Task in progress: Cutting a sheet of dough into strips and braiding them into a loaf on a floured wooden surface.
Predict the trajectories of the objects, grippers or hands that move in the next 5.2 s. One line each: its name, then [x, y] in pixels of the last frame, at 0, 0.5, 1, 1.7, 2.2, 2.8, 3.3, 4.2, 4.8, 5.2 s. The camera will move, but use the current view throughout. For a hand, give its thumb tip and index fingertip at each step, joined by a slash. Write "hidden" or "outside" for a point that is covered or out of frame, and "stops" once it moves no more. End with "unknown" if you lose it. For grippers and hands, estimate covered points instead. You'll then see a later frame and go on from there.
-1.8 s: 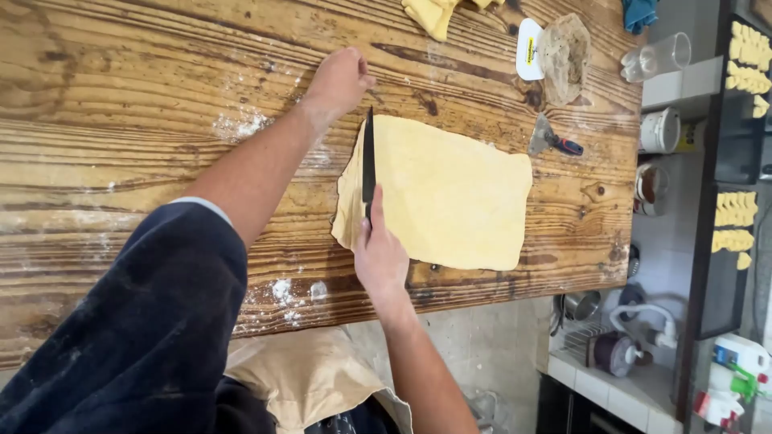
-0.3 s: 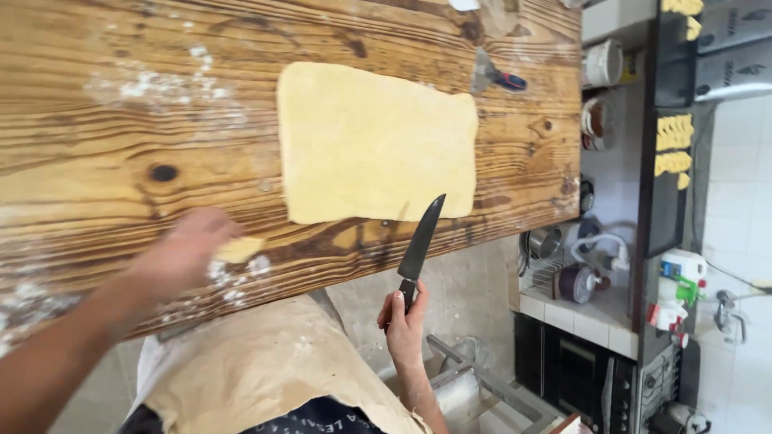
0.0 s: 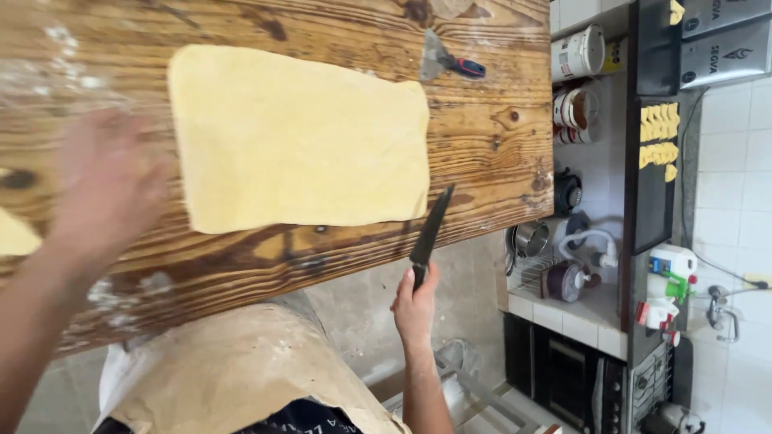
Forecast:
black-handled kitchen knife: [426, 244] [433, 141] [431, 158] [441, 185] [482, 219] [458, 182] [311, 132] [268, 104] [271, 104] [255, 95]
thin looped dough trimming: hidden hidden hidden [432, 181] [457, 189] [81, 143] [39, 131] stops
left hand: [157, 178]/[168, 186] [418, 126]/[415, 91] [426, 126]/[424, 92] [429, 153]/[449, 130] [465, 192]/[459, 190] [181, 143]/[95, 110] [240, 91]/[230, 47] [171, 72]/[158, 29] [147, 56]/[151, 31] [159, 65]/[155, 32]
right hand: [411, 272]/[423, 258] [426, 169]/[440, 137] [429, 195]/[436, 160] [443, 214]/[450, 181] [474, 247]/[489, 223] [456, 214]/[458, 187] [312, 181]/[325, 136] [267, 147]/[282, 99] [270, 148]/[284, 101] [254, 145]/[269, 96]

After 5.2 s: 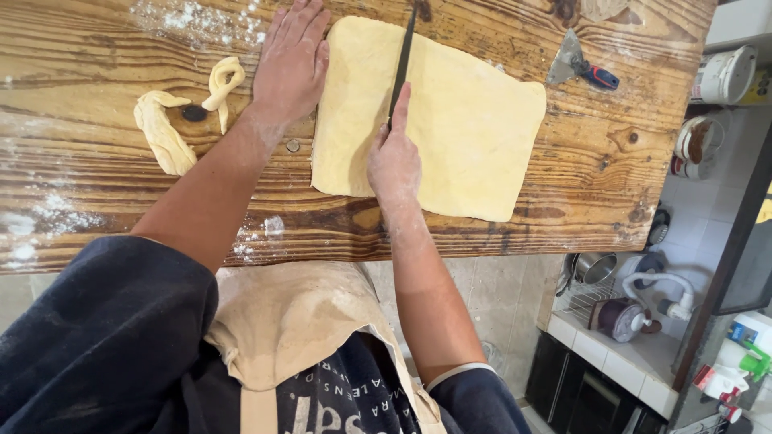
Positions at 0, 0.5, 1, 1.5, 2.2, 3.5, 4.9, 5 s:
black-handled kitchen knife: [399, 82] [398, 82] [450, 83] [447, 142] [446, 177] [392, 85] [492, 130] [499, 125]
left hand: [326, 41]/[327, 9] [314, 35]/[322, 5] [317, 38]/[323, 6] [339, 34]/[334, 17] [355, 31]/[357, 19] [380, 68]/[384, 26] [373, 56]/[365, 41] [389, 74]/[388, 48]
right hand: [386, 128]/[411, 85] [385, 129]/[409, 85] [430, 128]/[466, 89] [430, 179]/[456, 142] [426, 212]/[452, 178] [384, 139]/[404, 88] [470, 169]/[490, 139] [467, 158]/[515, 138]

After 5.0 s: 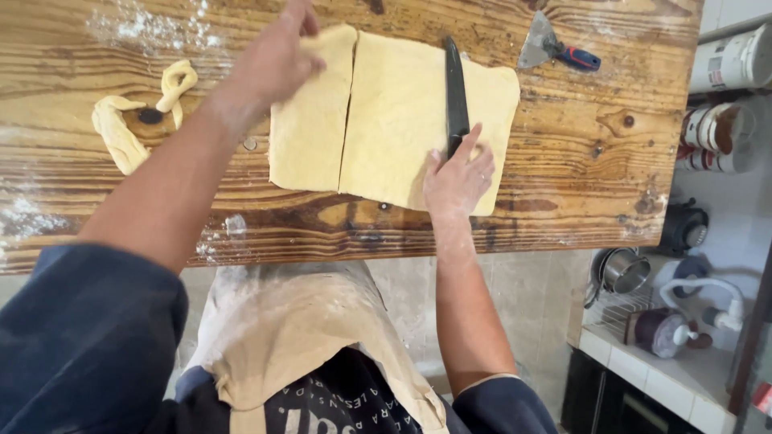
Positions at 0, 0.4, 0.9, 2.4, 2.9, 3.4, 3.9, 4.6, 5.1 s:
black-handled kitchen knife: [457, 111] [448, 110] [448, 110] [453, 116] [447, 118] [424, 91] [413, 88] [406, 171] [537, 198]
wide dough strip with a rounded end: [311, 115] [308, 150] [376, 142] [379, 125] [377, 116] stops
left hand: [325, 64]/[323, 39] [318, 192]/[320, 140] [354, 176]/[366, 169] [394, 65]/[388, 21] [400, 212]/[413, 174] [381, 194]/[395, 163] [406, 84]/[409, 40] [406, 122]/[409, 80] [368, 162]/[340, 116]
right hand: [436, 151]/[482, 127] [318, 152]/[313, 130] [379, 70]/[379, 60] [435, 174]/[472, 151] [442, 163]/[450, 160] [419, 139]/[433, 104] [402, 139]/[421, 96] [388, 217]/[408, 186] [512, 231]/[539, 202]

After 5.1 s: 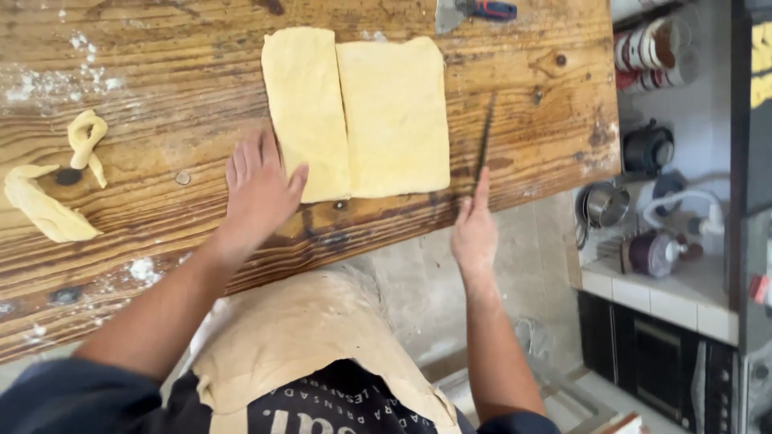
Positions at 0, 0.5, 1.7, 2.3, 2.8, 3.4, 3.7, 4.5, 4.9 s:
black-handled kitchen knife: [481, 163] [522, 127] [522, 127] [522, 127] [522, 127] [517, 132] [461, 113] [398, 117] [405, 163]
wide dough strip with a rounded end: [309, 116] [306, 119] [379, 127] stops
left hand: [307, 169]/[268, 130] [317, 183]/[269, 167] [382, 182]/[372, 186] [388, 189]/[351, 157] [383, 175]/[359, 140] [402, 86]/[391, 44] stops
right hand: [466, 202]/[485, 166] [374, 80]/[373, 46] [382, 57]/[376, 48] [372, 51]/[354, 35] [355, 47]/[342, 35] [502, 160]/[511, 142] [445, 143]/[454, 110] [405, 160]/[412, 116] [403, 208]/[415, 172]

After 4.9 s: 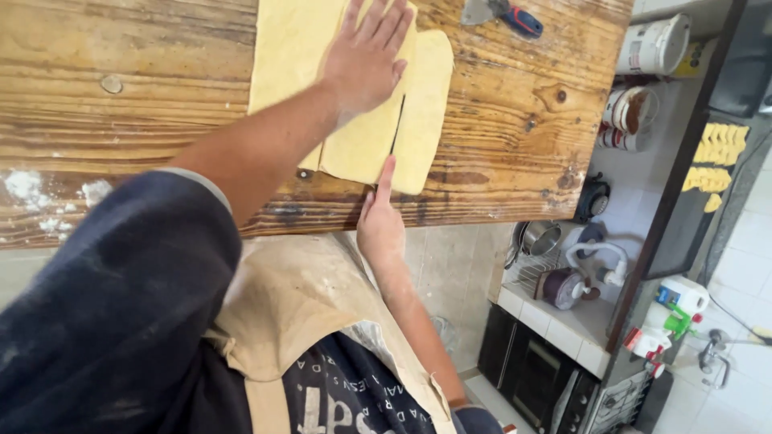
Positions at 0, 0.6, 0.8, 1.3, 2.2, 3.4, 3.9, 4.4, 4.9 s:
black-handled kitchen knife: [392, 151] [493, 204] [522, 197] [537, 176] [567, 68] [601, 131] [530, 141] [431, 156] [431, 156]
wide dough strip with a rounded end: [365, 102] [380, 96] [349, 170] [99, 32] outside stops
narrow dough strip: [422, 113] [422, 113] [422, 113] [422, 113] [446, 109] [433, 121] stops
small dough end piece: hidden hidden hidden hidden [475, 61] [475, 61] [484, 67] [566, 108] [334, 125]
left hand: [410, 61]/[412, 10] [421, 63]/[431, 54] [344, 178]/[347, 164] outside [439, 137]/[446, 91] [249, 66]/[198, 29] [22, 125]/outside outside outside
right hand: [371, 195]/[395, 160] [458, 220]/[481, 195] [478, 213]/[496, 193] [488, 185]/[500, 173] [502, 107]/[489, 74] [518, 146]/[534, 116] [485, 70]/[496, 66] [581, 107]/[578, 90] [359, 96]/[350, 78]

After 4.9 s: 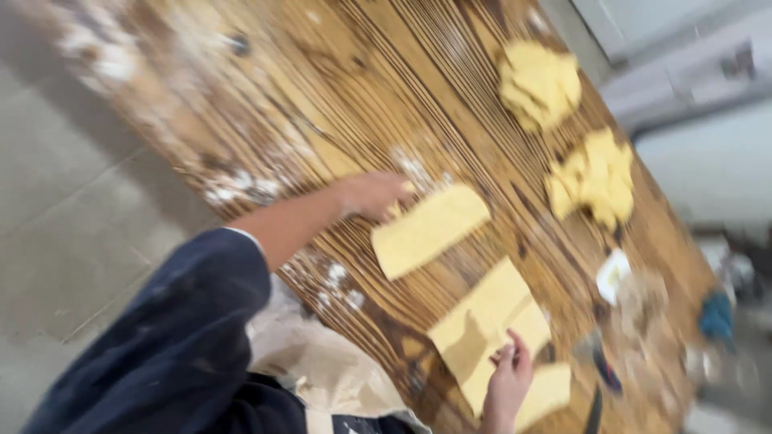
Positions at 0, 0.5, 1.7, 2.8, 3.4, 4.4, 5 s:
wide dough strip with a rounded end: [429, 229] [429, 229] [429, 229] [429, 229] [429, 229] [415, 248] [409, 238]
thick dough trimming: [396, 203] [341, 274] [265, 226] [363, 174] outside outside hidden
thin looped dough trimming: [405, 192] [353, 257] [274, 222] [364, 170] outside outside hidden
small dough end piece: [502, 354] hidden [276, 243] [360, 183] [370, 8] [370, 8] hidden
left hand: [394, 228]/[412, 211] [329, 307]/[338, 286] [244, 201]/[280, 202] [207, 201]/[222, 175] [157, 248]/[177, 238] [378, 285]/[376, 264] [398, 295]/[403, 257]
right hand: [511, 346]/[509, 332] [344, 229]/[325, 218] [252, 235]/[239, 206] [376, 132]/[361, 146] [309, 164]/[308, 144] [443, 200]/[451, 185] [438, 174]/[440, 184]

